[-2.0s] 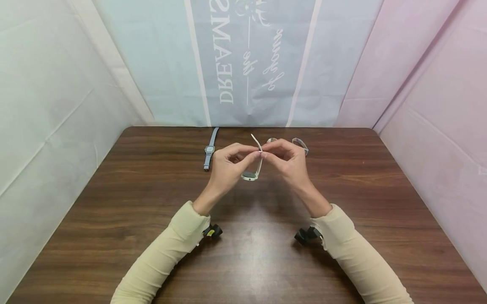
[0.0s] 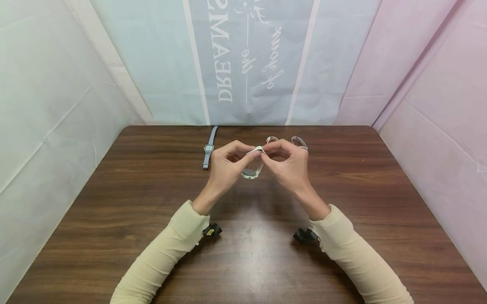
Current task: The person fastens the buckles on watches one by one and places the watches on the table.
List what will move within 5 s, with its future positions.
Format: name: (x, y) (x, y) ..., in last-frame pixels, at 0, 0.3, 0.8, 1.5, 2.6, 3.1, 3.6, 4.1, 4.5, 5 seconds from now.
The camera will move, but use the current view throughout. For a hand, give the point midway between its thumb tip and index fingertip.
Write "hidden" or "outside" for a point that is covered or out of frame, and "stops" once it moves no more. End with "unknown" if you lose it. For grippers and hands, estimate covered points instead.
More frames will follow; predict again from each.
right hand: (265, 151) (265, 151) (265, 150) (268, 144) (272, 153) (273, 155) (274, 155) (274, 157) (273, 154) (264, 151)

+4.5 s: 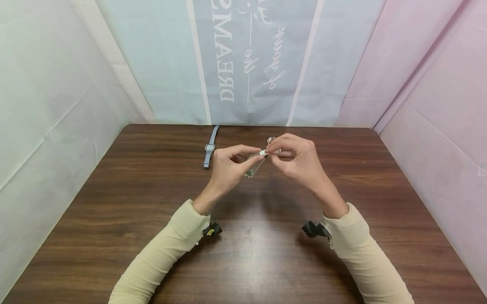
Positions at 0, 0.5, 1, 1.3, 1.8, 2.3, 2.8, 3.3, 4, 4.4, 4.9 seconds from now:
left hand: (265, 155) (262, 150) stops
right hand: (274, 154) (266, 150) (267, 147) (266, 147) (266, 148) (267, 147) (268, 148) (267, 150) (268, 149) (268, 148) (270, 153)

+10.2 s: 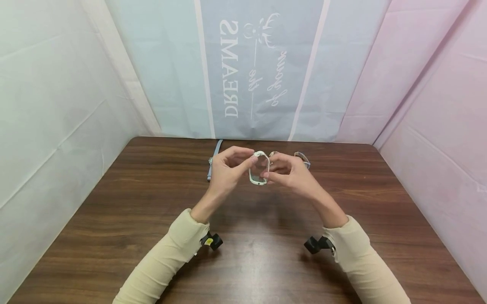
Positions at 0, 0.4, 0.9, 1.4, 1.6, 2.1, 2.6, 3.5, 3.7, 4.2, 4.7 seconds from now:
pale green wristwatch: (259, 176) (264, 170) (266, 166) (261, 161) (259, 159) (255, 156) (254, 162) stops
left hand: (259, 156) (261, 161) (263, 167) (257, 164) (254, 160) (252, 157) (254, 162) (253, 163) (253, 164) (233, 151) (221, 161)
right hand: (267, 170) (273, 165) (273, 161) (270, 162) (266, 159) (262, 158) (260, 165) (258, 166) (258, 165) (263, 159) (271, 151)

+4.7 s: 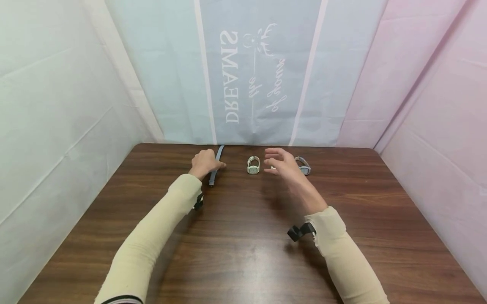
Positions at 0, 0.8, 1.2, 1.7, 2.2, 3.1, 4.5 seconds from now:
blue wristwatch: (215, 166) (212, 166) (220, 164) (241, 166) (250, 160) (267, 181) (269, 182)
left hand: (222, 165) (217, 163) (225, 159) (243, 159) (250, 156) (258, 163) (253, 155)
right hand: (271, 155) (279, 166) (282, 171) (268, 186) (264, 175) (283, 164) (290, 156)

